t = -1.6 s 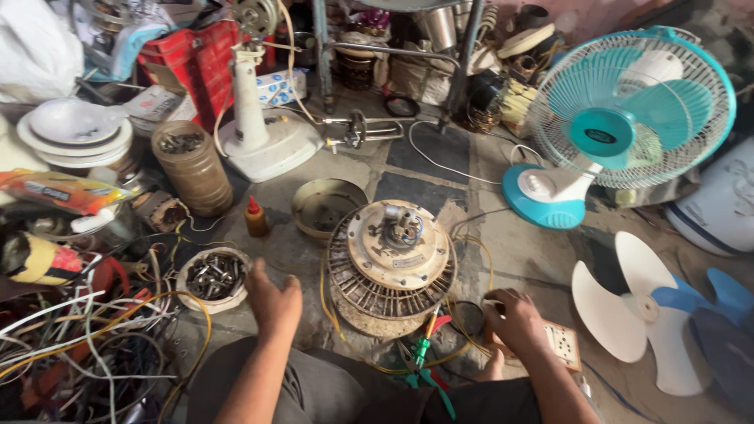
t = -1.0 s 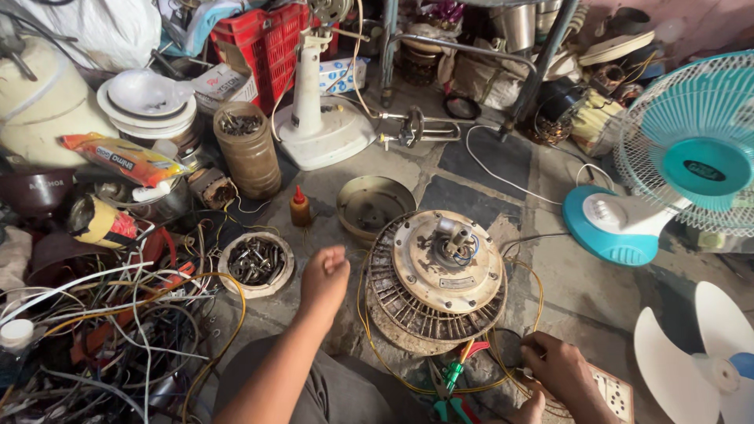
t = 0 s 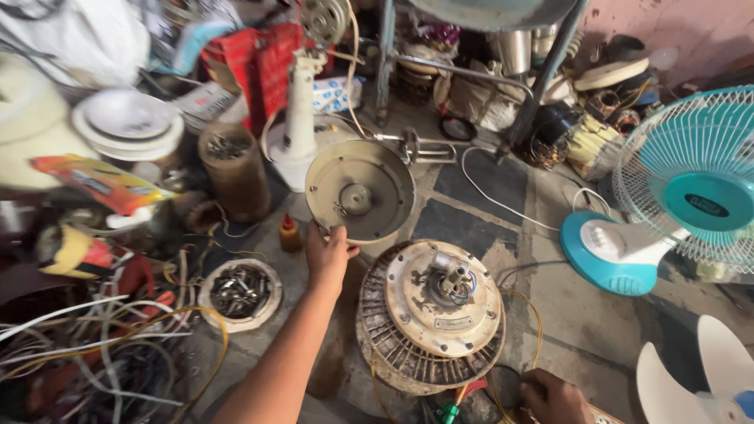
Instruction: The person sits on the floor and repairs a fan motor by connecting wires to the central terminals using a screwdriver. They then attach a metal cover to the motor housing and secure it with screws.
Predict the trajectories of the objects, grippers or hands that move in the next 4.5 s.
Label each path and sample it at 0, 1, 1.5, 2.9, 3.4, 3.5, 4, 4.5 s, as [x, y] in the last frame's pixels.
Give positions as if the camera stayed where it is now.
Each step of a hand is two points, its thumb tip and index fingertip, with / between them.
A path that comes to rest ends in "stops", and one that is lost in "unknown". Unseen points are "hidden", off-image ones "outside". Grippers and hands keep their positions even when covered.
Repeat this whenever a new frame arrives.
round metal motor cover: [359, 192] outside outside outside stops
handful of small nuts and washers: [339, 210] outside outside hidden hidden hidden hidden hidden
left hand: [341, 228]/[334, 220] outside outside outside stops
right hand: [527, 388]/[527, 378] outside outside outside outside outside outside outside

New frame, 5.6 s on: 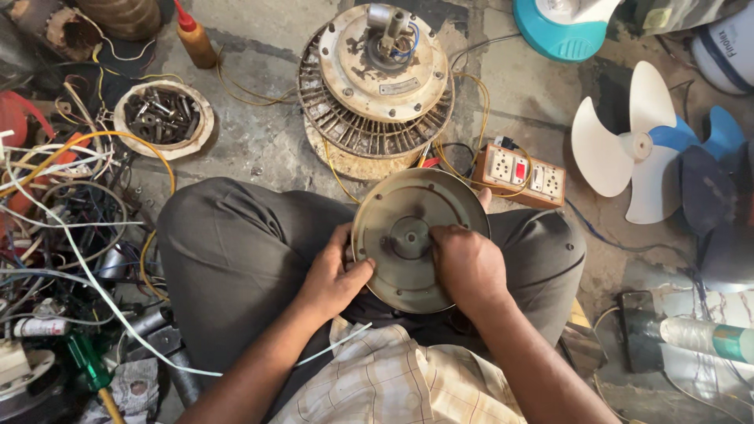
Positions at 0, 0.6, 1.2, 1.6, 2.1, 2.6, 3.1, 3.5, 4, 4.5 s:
round metal motor cover: [418, 240] [417, 239] [419, 238] [399, 229] [390, 212] [364, 180] [364, 180] [364, 180] [375, 180] [377, 207]
dark cleaning cloth: hidden hidden hidden hidden [377, 283] [377, 283] [377, 283] [377, 283] [361, 268] [463, 287]
handful of small nuts and washers: hidden [434, 243] hidden hidden hidden [365, 193] [363, 195] hidden hidden hidden
left hand: [371, 260]/[367, 229] [371, 260]/[367, 229] [369, 260]/[365, 228] [357, 248]/[346, 230] [367, 188]/[384, 184] [363, 175]/[382, 166] [351, 167]/[376, 163] [330, 158]/[344, 170] [318, 145]/[315, 155] [311, 193]/[310, 194]
right hand: [436, 243]/[436, 241] [444, 239]/[439, 233] [388, 247]/[395, 239] [481, 212]/[472, 214] [412, 211]/[408, 207] [377, 194]/[362, 184] [414, 168]/[414, 151] [456, 149]/[421, 135] [376, 305]/[366, 245] [478, 284]/[475, 262]

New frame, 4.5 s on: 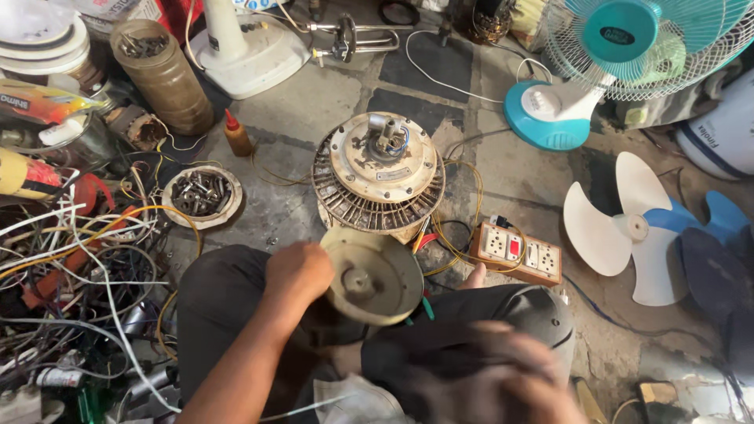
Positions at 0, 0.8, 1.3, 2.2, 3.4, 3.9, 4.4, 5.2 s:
round metal motor cover: [371, 277] [377, 310] [361, 272] [351, 180] [377, 291] [363, 312] [348, 283] [306, 193]
cream fan motor with shaft: [384, 158] [384, 158] [384, 158] [384, 158] [384, 158] [384, 158] [374, 152] [462, 166]
dark cleaning cloth: [454, 359] [402, 294] [404, 273] [390, 289] hidden hidden hidden hidden
left hand: [318, 263]/[317, 265] [335, 282]/[330, 281] [334, 253]/[341, 221] [304, 176]/[313, 137] [343, 282]/[349, 275] [333, 297]/[319, 301] [374, 273]/[349, 288] [276, 177]/[276, 206]
right hand: [468, 356]/[464, 333] [354, 339]/[348, 290] [399, 302]/[390, 264] [410, 272]/[391, 230] [441, 269]/[432, 209] [427, 312]/[433, 292] [373, 161]/[396, 107] [494, 154]/[493, 142]

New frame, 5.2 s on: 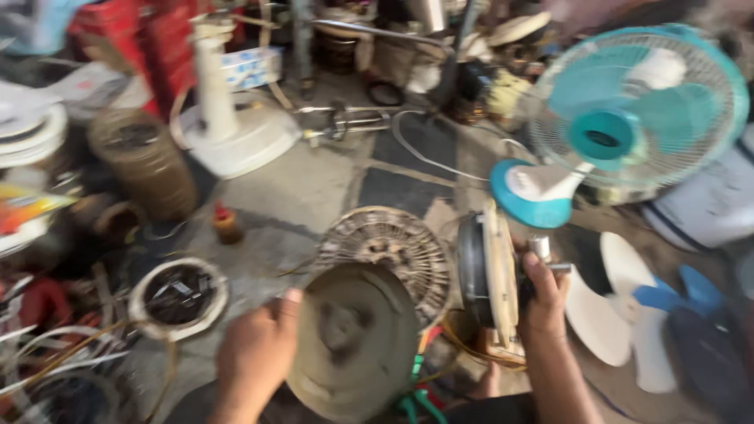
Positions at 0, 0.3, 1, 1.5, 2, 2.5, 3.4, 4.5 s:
round metal motor cover: [351, 342] [386, 277] [406, 258] [418, 274] [406, 274] [389, 278] [390, 281] [420, 358]
cream fan motor with shaft: [495, 271] [551, 322] [524, 316] [532, 324] [460, 258] [427, 268] [427, 273] [472, 350]
left hand: [298, 293]/[292, 320] [333, 245]/[326, 269] [342, 259]/[356, 268] [353, 260]/[363, 258] [360, 254]/[380, 273] [368, 254]/[388, 259] [375, 253]/[392, 256] [389, 308]/[419, 300]
right hand: [533, 265]/[524, 246] [542, 314]/[540, 282] [571, 319]/[543, 295] [575, 319]/[550, 299] [489, 247]/[497, 226] [448, 254]/[459, 230] [443, 260]/[456, 235] [514, 341]/[490, 301]

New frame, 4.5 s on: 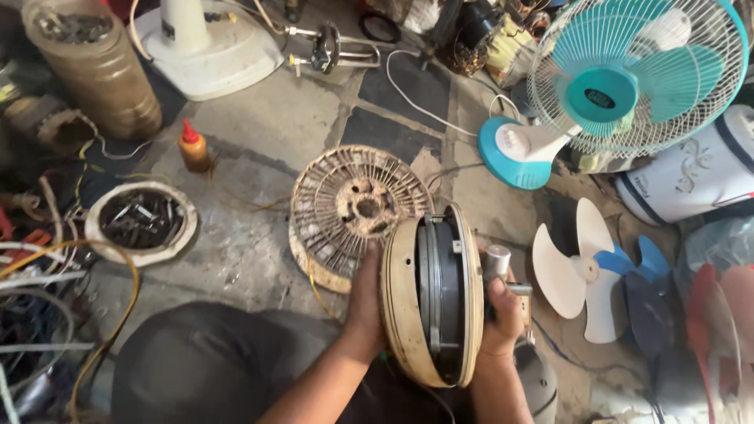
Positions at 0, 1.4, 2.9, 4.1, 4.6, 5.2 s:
round metal motor cover: [401, 300] [430, 351] [439, 359] [389, 347] [373, 350] [400, 322]
cream fan motor with shaft: [457, 294] [478, 361] [476, 361] [446, 348] [436, 351] [426, 265]
left hand: [373, 249]/[404, 243] [423, 293]/[464, 306] [434, 303]/[471, 315] [420, 292]/[456, 299] [422, 306]/[454, 303] [364, 250]/[375, 246]
right hand: [500, 287]/[476, 249] [513, 367]/[510, 313] [504, 373]/[506, 309] [483, 355]/[500, 299] [504, 361]/[462, 345] [488, 280]/[453, 262]

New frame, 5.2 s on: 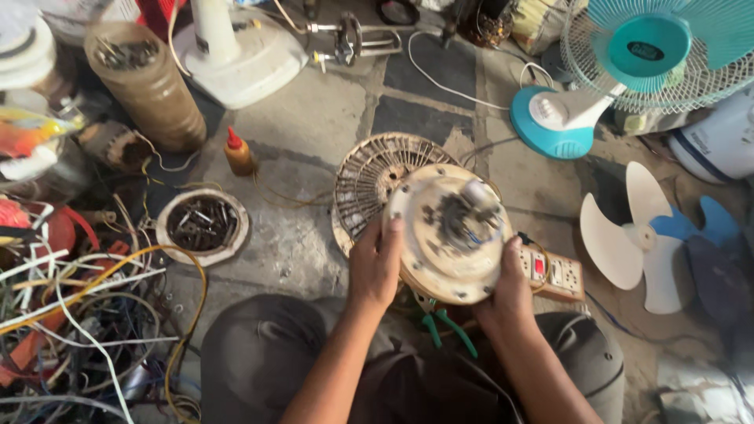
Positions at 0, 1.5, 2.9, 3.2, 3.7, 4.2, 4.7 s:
round metal motor cover: [431, 290] [424, 223] stops
cream fan motor with shaft: [450, 233] [419, 171] stops
left hand: [388, 223]/[399, 220] [376, 278]/[382, 270] [397, 295]/[422, 288] [404, 302]/[410, 289] [403, 310]/[407, 297] [401, 307]/[406, 297] [400, 304]/[406, 295]
right hand: [514, 241]/[478, 228] [453, 289]/[445, 278] [442, 289]/[443, 284] [468, 296]/[463, 289] [440, 318]/[439, 312] [435, 320]/[437, 313] [440, 317]/[443, 311]

